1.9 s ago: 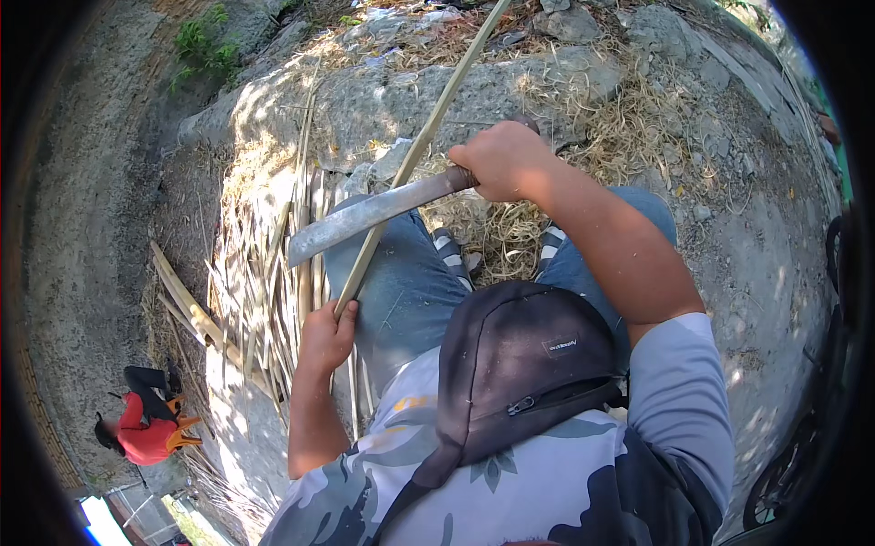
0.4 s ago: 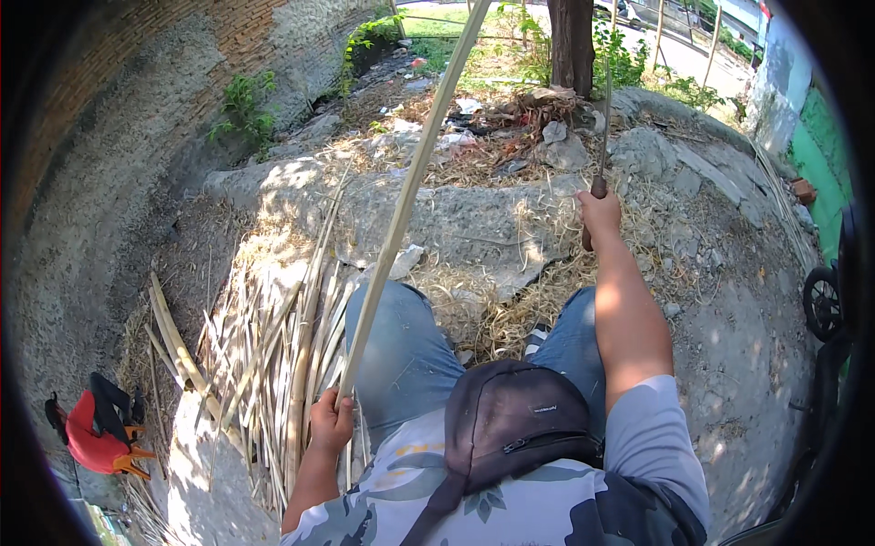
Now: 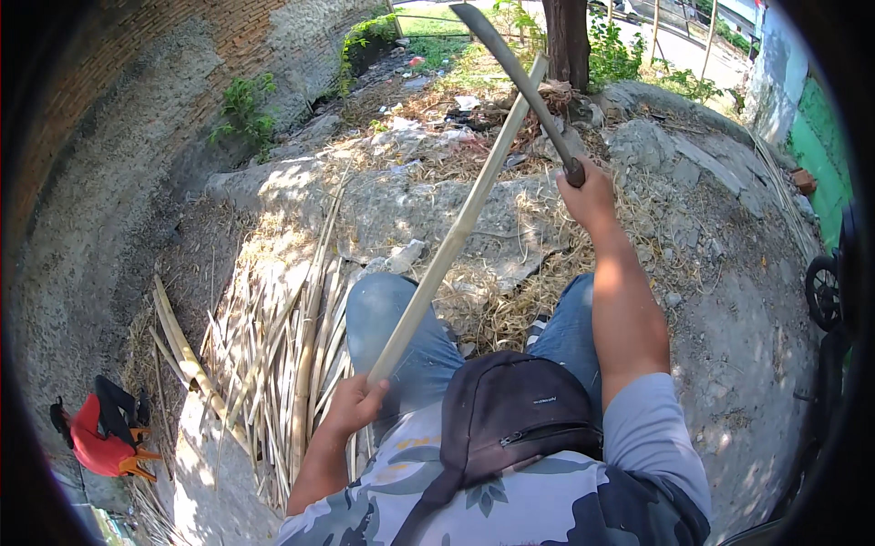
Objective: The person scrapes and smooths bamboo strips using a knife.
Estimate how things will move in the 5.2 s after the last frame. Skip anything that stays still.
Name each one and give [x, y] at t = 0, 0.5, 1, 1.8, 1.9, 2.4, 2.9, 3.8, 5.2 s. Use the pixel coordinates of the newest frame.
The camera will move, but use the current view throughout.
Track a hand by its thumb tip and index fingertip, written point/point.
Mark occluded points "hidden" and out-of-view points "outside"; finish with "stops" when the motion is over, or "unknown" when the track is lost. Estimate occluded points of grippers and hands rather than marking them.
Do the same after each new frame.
machete with brown handle: [526, 89] [447, 220] [439, 237] [436, 275] [443, 222] [435, 271] [450, 217] [432, 270] [437, 246]
long pale bamboo strip: [462, 225] [452, 206] [441, 217] [455, 230] [455, 227] [455, 237] [439, 254] [437, 250] [441, 236]
left hand: [388, 386]/[383, 390] [391, 373]/[373, 370] [389, 369]/[374, 373] [389, 368]/[373, 368] [390, 369]/[375, 369] [385, 375]/[374, 372] [375, 406]/[359, 407] [374, 390]/[358, 399] [376, 382]/[362, 393]
right hand: [562, 174]/[573, 168] [522, 225]/[522, 214] [507, 241]/[506, 227] [496, 261]/[490, 249] [512, 240]/[511, 228] [499, 254]/[495, 244] [519, 233]/[516, 222] [499, 256]/[492, 246] [509, 245]/[503, 231]

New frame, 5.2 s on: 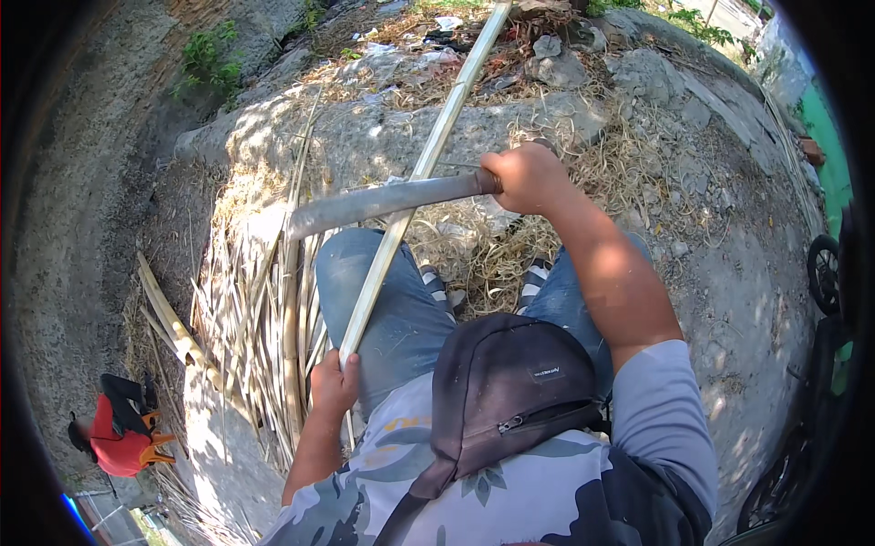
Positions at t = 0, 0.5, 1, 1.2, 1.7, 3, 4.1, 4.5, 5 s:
machete with brown handle: [413, 194] [462, 105] [484, 108] [473, 105] [398, 212] [416, 135] [415, 173] [443, 96] [396, 210]
long pale bamboo strip: [420, 177] [417, 181] [422, 184] [415, 182] [409, 179] [396, 165] [402, 184] [383, 195] [379, 195]
left hand: [357, 354]/[344, 363] [356, 354]/[343, 366] [354, 353]/[344, 366] [356, 354]/[345, 365] [354, 354]/[345, 366] [352, 351]/[347, 362] [335, 369]/[335, 381] [334, 385]/[332, 393] [327, 373]/[323, 387]
right hand: [502, 190]/[494, 173] [530, 152]/[536, 140] [562, 140]/[570, 123] [543, 149]/[559, 138] [472, 207]/[477, 174] [494, 156]/[516, 143] [491, 178]/[506, 155] [505, 141]/[532, 137] [473, 208]/[487, 180]

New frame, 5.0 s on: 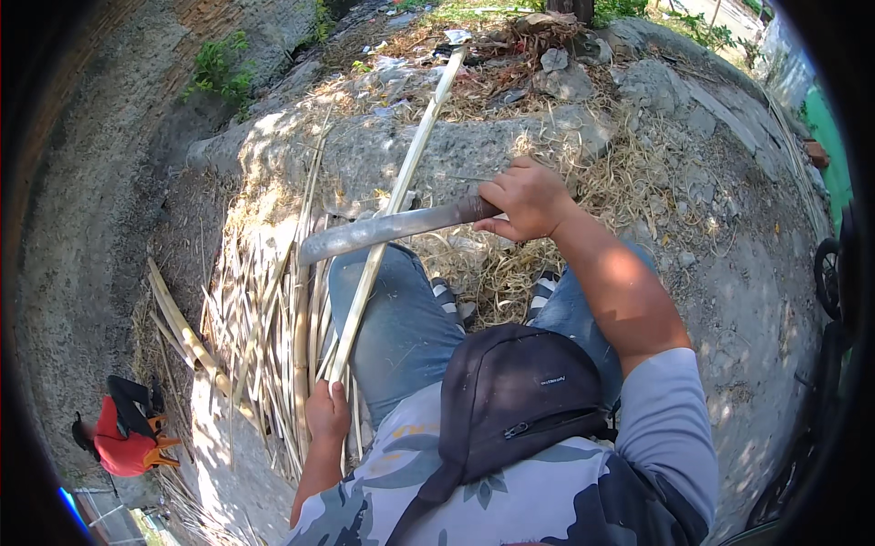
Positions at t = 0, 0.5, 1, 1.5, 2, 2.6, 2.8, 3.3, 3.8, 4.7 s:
machete with brown handle: [410, 222] [468, 112] [424, 176] [416, 191] [489, 86] [414, 229] [490, 89] [403, 239] [491, 80] [495, 78]
long pale bamboo strip: [392, 207] [403, 209] [403, 207] [402, 203] [408, 204] [397, 203] [405, 201] [403, 202] [406, 196] [406, 193]
right hand: [484, 221]/[498, 194] [524, 157]/[547, 164] [498, 191]/[517, 174] [487, 201]/[510, 184] [534, 143]/[557, 149] [485, 222]/[500, 193] [528, 151]/[554, 151] [473, 231]/[490, 203] [536, 140]/[559, 146] [539, 136]/[563, 145]

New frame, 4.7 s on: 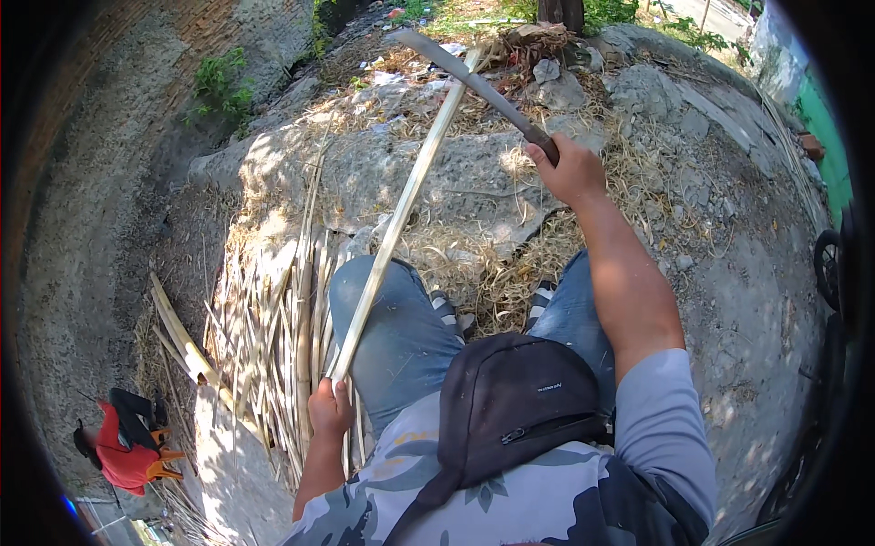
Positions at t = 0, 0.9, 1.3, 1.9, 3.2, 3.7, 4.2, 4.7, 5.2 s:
machete with brown handle: [485, 91] [409, 213] [490, 97] [478, 88] [418, 192] [415, 184] [413, 192] [446, 157] [406, 243]
long pale bamboo strip: [403, 207] [389, 203] [402, 214] [390, 210] [380, 204] [382, 203] [381, 196] [403, 228] [392, 218]
right hand: [529, 147]/[554, 155] [483, 217]/[503, 196] [529, 149]/[553, 156] [522, 149]/[543, 157] [489, 208]/[512, 187] [490, 204]/[508, 180] [488, 207]/[510, 184] [502, 187]/[529, 176] [472, 239]/[492, 208]

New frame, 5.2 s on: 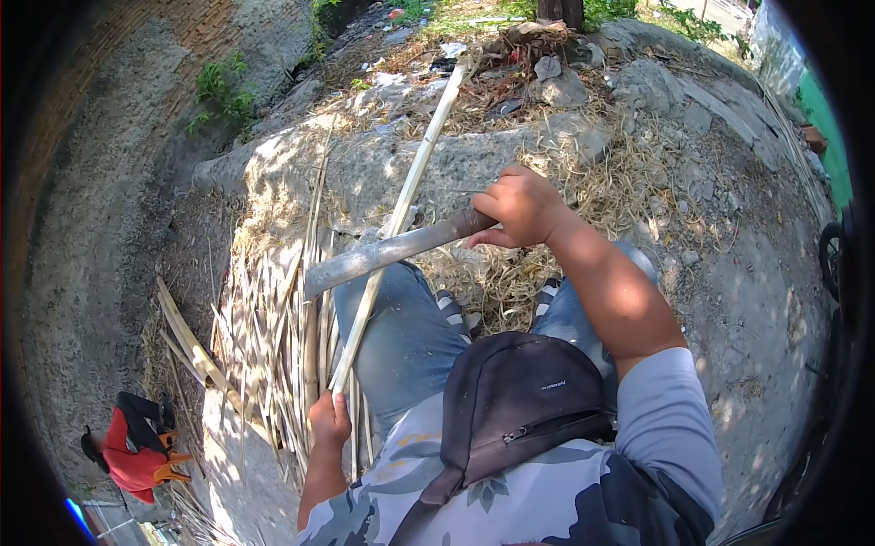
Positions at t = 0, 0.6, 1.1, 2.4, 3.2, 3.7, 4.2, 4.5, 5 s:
machete with brown handle: [410, 244] [433, 176] [504, 97] [475, 100] [522, 75] [424, 187] [528, 83] [539, 78] [448, 138]
long pale bamboo strip: [396, 220] [409, 219] [424, 223] [405, 207] [420, 211] [409, 204] [423, 214] [423, 200] [400, 191]
left hand: [340, 393]/[337, 404] [337, 388]/[332, 398] [342, 379]/[335, 390] [340, 385]/[341, 399] [342, 376]/[338, 388] [343, 376]/[342, 390] [349, 368]/[343, 378] [346, 368]/[342, 381] [348, 371]/[348, 384]
right hand: [476, 239]/[495, 208] [495, 197]/[522, 183] [541, 144]/[566, 158] [525, 150]/[547, 161] [555, 131]/[564, 154] [494, 200]/[519, 181] [558, 134]/[577, 148] [564, 124]/[560, 144] [513, 168]/[540, 165]

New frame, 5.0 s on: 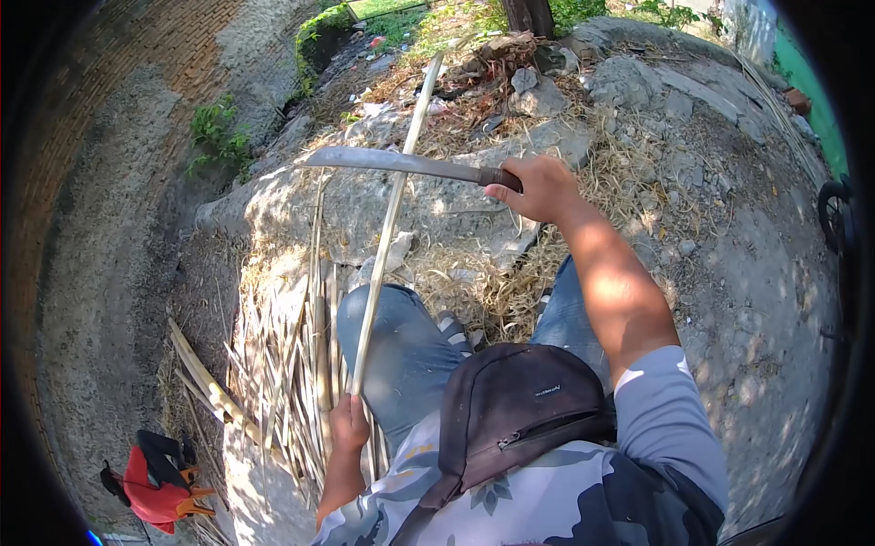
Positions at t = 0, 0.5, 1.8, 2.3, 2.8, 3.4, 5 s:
machete with brown handle: [424, 167] [466, 110] [446, 125] [438, 110] [423, 188] [520, 98] [421, 178]
long pale bamboo strip: [390, 221] [396, 227] [379, 226] [390, 222] [390, 235] [413, 229] [404, 236]
right hand: [489, 187]/[516, 180] [507, 159]/[532, 160] [501, 164]/[528, 169] [501, 164]/[526, 154] [486, 205]/[510, 185] [550, 144]/[561, 168] [498, 203]/[498, 193]

